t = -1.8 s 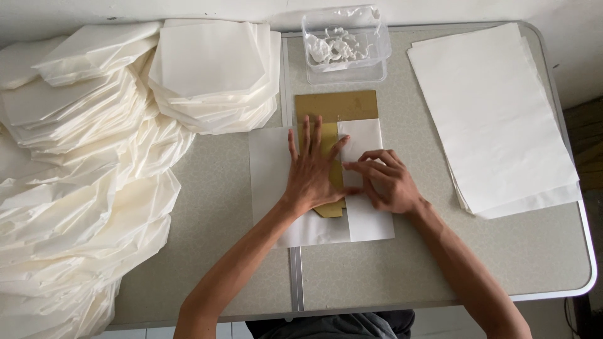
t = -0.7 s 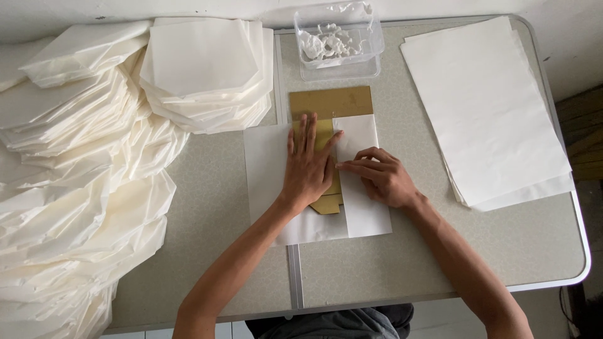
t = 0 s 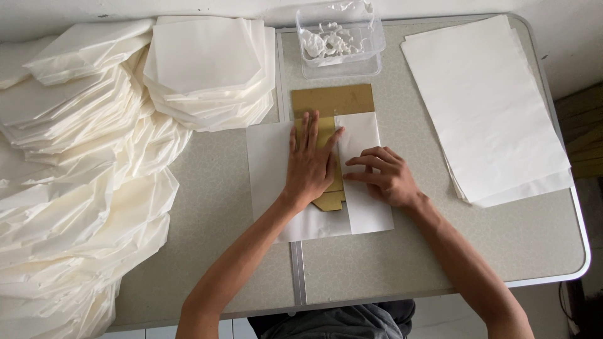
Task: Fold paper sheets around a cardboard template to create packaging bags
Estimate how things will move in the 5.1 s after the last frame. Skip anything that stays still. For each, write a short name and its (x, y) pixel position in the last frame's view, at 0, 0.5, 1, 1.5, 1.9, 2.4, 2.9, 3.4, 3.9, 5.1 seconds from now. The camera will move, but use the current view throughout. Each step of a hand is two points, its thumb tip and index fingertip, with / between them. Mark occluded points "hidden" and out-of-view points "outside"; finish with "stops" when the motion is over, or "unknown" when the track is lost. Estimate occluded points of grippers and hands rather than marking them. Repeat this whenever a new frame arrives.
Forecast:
right hand: (371, 167)/(345, 176) (365, 171)/(342, 178) (371, 181)/(345, 184) (369, 145)/(346, 144) (331, 73)/(318, 50) (326, 71)/(318, 39) (364, 169)/(350, 164) (362, 176)/(348, 182) (366, 185)/(345, 179) (369, 186)/(349, 198)

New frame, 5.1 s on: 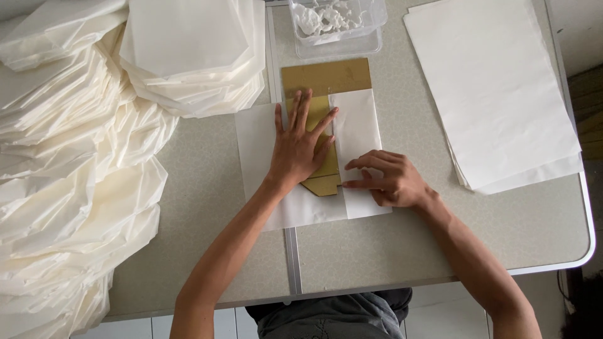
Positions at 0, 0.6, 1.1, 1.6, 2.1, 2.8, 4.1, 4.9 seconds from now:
white paper sheet folded into a bag: (314, 159) (311, 158) (313, 159) (315, 161) (313, 160) (319, 163) (330, 163) (332, 161)
left hand: (331, 136)/(337, 110) (330, 137)/(337, 111) (331, 137)/(337, 110) (332, 137)/(336, 112) (327, 133)/(320, 102) (289, 158)/(275, 131) (282, 155)/(297, 128) (266, 138)/(247, 122)
right hand: (365, 174)/(345, 187) (366, 184)/(347, 206) (365, 203)/(350, 221) (351, 161)/(353, 120) (340, 191)/(335, 141) (339, 189)/(336, 139) (341, 187)/(338, 136) (340, 183)/(339, 134)

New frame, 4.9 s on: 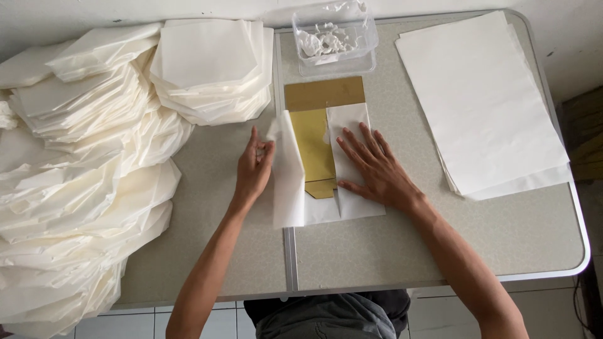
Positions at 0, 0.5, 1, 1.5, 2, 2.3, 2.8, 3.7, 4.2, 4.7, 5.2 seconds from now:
left hand: (271, 144)/(255, 131) (265, 147)/(295, 144) (288, 159)/(277, 127) (296, 157)/(291, 128) (337, 133)/(329, 105) (341, 122)/(329, 95) (337, 101)/(318, 89) (327, 108)/(318, 91) stops
right hand: (337, 186)/(337, 141) (351, 163)/(351, 125) (356, 153)/(346, 125) (357, 151)/(347, 124) (358, 151)/(349, 124) (359, 150)/(349, 123) (355, 153)/(353, 123) (322, 115)/(354, 61) (324, 142)/(349, 74) (328, 193)/(352, 116) (339, 230)/(350, 154)

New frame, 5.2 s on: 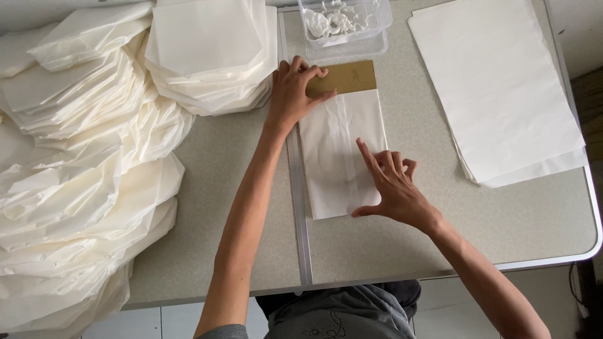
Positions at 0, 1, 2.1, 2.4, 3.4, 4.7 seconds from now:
left hand: (335, 95)/(323, 75) (326, 105)/(322, 80) (329, 104)/(323, 72) (324, 141)/(327, 132) (325, 176)/(337, 169) (334, 178)/(319, 176)
right hand: (350, 221)/(361, 142) (297, 154)/(316, 82) (334, 171)/(330, 129) (363, 163)/(340, 130) (385, 173)/(357, 138) (370, 176)/(350, 122)

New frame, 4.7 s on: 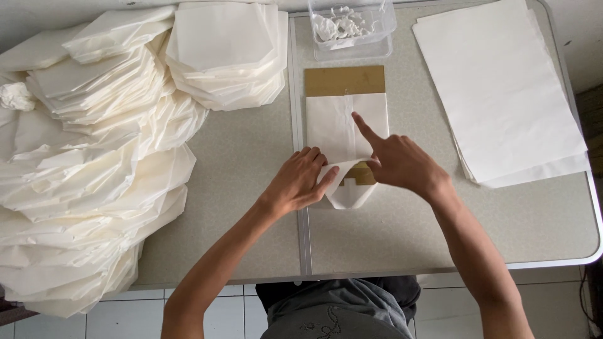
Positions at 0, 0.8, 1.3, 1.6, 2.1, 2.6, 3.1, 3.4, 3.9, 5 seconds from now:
left hand: (337, 171)/(323, 171) (352, 145)/(363, 144) (349, 146)/(360, 141) (354, 150)/(362, 144) (317, 153)/(323, 147) (308, 164)/(307, 156) (313, 159)/(305, 155) (314, 158)/(306, 156) (316, 158)/(309, 157) (316, 160)/(310, 160)
right hand: (372, 170)/(354, 119) (372, 193)/(369, 111) (375, 174)/(362, 127) (376, 171)/(361, 130) (372, 170)/(359, 134) (360, 165)/(357, 131) (376, 166)/(365, 131) (381, 166)/(367, 133) (395, 159)/(381, 126) (382, 166)/(369, 131)

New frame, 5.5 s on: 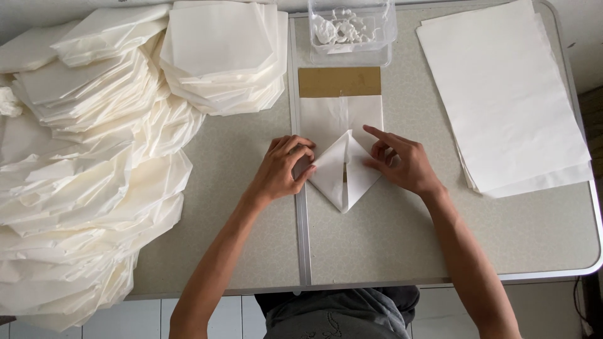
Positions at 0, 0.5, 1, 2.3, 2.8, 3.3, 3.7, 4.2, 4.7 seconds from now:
left hand: (315, 167)/(310, 162) (331, 153)/(327, 139) (344, 138)/(332, 132) (347, 139)/(346, 140) (347, 138)/(346, 138) (348, 136)/(346, 138) (348, 137)/(346, 138) (348, 135)/(346, 138) (347, 140)/(346, 140)
right hand: (367, 164)/(367, 127) (353, 145)/(363, 111) (354, 140)/(358, 111) (357, 143)/(355, 119) (355, 138)/(355, 125) (355, 140)/(355, 134) (354, 141)/(352, 141) (361, 141)/(357, 136) (353, 134)/(355, 123)

